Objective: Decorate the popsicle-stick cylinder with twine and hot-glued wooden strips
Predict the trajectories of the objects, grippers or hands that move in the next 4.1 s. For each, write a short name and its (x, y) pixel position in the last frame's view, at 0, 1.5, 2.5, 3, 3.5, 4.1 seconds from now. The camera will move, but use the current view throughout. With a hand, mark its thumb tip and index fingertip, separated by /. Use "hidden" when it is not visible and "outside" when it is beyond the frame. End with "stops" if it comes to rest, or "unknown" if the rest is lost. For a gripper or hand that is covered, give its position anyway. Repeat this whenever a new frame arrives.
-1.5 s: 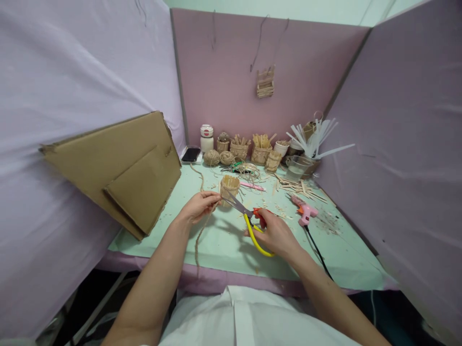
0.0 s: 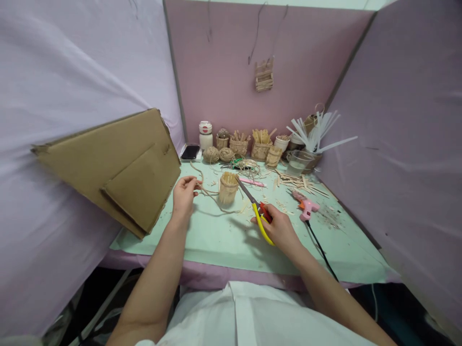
scissors with red and yellow handles: (258, 209) (260, 213) (249, 218) (250, 220) (267, 198) (257, 185)
short length of jute twine: (214, 201) (218, 215) (213, 226) (214, 228) (216, 220) (216, 217)
left hand: (198, 179)/(195, 178) (226, 194)/(224, 190) (231, 201)/(230, 198) (232, 203)/(231, 203) (231, 198)/(228, 198) (230, 197)/(225, 195)
right hand: (252, 213)/(261, 218) (253, 222)/(260, 217) (243, 228)/(249, 220) (245, 226)/(253, 228) (268, 206)/(271, 207) (258, 188)/(263, 188)

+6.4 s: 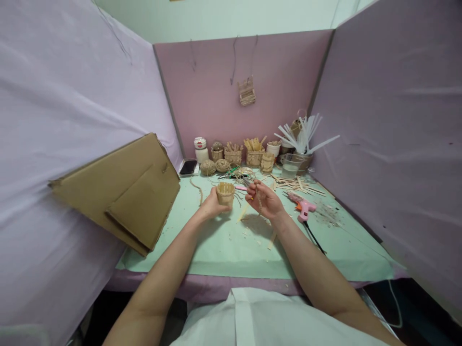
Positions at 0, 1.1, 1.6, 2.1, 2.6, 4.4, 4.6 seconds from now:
popsicle-stick cylinder: (225, 196) (243, 176) (314, 130) (244, 166) (246, 172) (221, 175) (222, 174)
short length of jute twine: (258, 205) (256, 216) (295, 211) (259, 224) (255, 219) (239, 200) (239, 199)
left hand: (232, 209)/(222, 190) (222, 195)/(222, 198) (202, 149)/(199, 140) (185, 132)/(183, 120) (220, 176)/(220, 173) (229, 180)/(225, 175) (224, 182)/(224, 174)
right hand: (256, 185)/(256, 183) (244, 184)/(251, 190) (322, 149)/(299, 160) (251, 178)/(254, 188) (244, 181)/(252, 188) (236, 193)/(238, 181) (243, 189)/(237, 185)

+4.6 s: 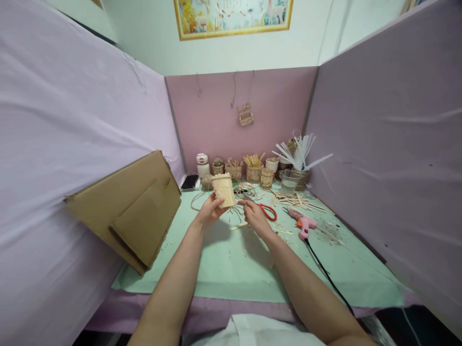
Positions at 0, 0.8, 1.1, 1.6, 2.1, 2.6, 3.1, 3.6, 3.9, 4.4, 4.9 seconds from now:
left hand: (225, 198)/(224, 190) (221, 197)/(233, 195) (222, 196)/(233, 196) (225, 197)/(234, 197) (230, 202)/(232, 195) (233, 205)/(233, 196) (236, 208)/(234, 197) (235, 207)/(234, 198) (235, 208)/(234, 197) (233, 207)/(234, 197) (236, 210)/(234, 197)

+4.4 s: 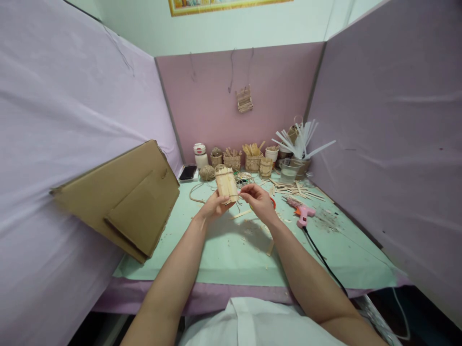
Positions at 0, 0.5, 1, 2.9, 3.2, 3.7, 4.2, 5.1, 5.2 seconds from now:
popsicle-stick cylinder: (226, 184) (226, 184) (228, 185) (214, 180) (216, 181) (219, 182) (222, 181) stops
pink hot glue gun: (302, 211) (302, 211) (302, 211) (305, 210) (304, 209) (273, 195) (261, 201) stops
short length of jute twine: (236, 197) (237, 198) (238, 198) (264, 249) stops
left hand: (231, 197)/(231, 187) (233, 200)/(232, 187) (232, 197)/(233, 187) (217, 183)/(218, 181) (220, 185)/(222, 181) (214, 182)/(224, 181) (218, 184)/(225, 183) (223, 185)/(224, 183) (223, 185)/(225, 183)
right hand: (240, 193)/(242, 191) (239, 192)/(242, 192) (239, 193)/(242, 192) (299, 207)/(308, 220) (300, 215)/(305, 224) (269, 197)/(272, 200) (254, 211)/(253, 208) (258, 202)/(251, 211) (258, 202)/(252, 212)

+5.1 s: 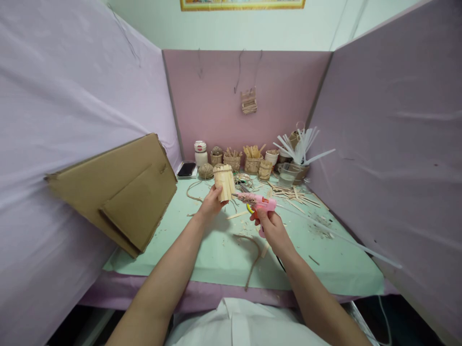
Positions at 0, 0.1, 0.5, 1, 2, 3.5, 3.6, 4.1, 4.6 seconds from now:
pink hot glue gun: (262, 205) (262, 205) (262, 205) (262, 205) (264, 203) (298, 207) (298, 208) (297, 215) (297, 215)
short length of jute twine: (258, 251) (258, 251) (258, 251) (258, 251) (258, 251) (258, 251) (258, 251) (258, 251) (256, 260)
right hand: (258, 204)/(249, 212) (258, 204)/(250, 213) (258, 204)/(250, 214) (258, 204)/(252, 217) (259, 203)/(254, 216) (289, 203)/(288, 205) (290, 207)/(289, 211) (262, 219)/(258, 221) (241, 228)/(240, 233)

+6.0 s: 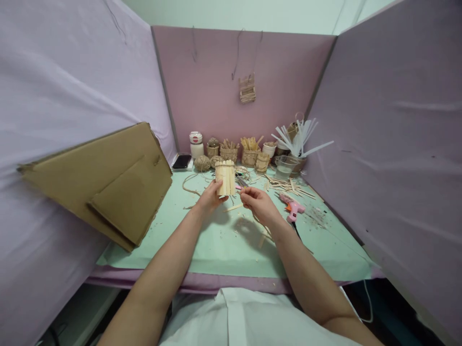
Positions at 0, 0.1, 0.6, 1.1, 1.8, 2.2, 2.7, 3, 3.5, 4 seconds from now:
short length of jute twine: (256, 219) (255, 214) (253, 216) (254, 216) (253, 216) (253, 216) (252, 210) (251, 209) (250, 209) (249, 205)
left hand: (223, 179)/(224, 180) (223, 179)/(225, 179) (226, 181)/(226, 177) (227, 182)/(226, 176) (233, 190)/(230, 176) (234, 196)/(228, 177) (235, 191)/(232, 179) (235, 193)/(235, 181) (237, 194)/(236, 183) (233, 190)/(230, 180)

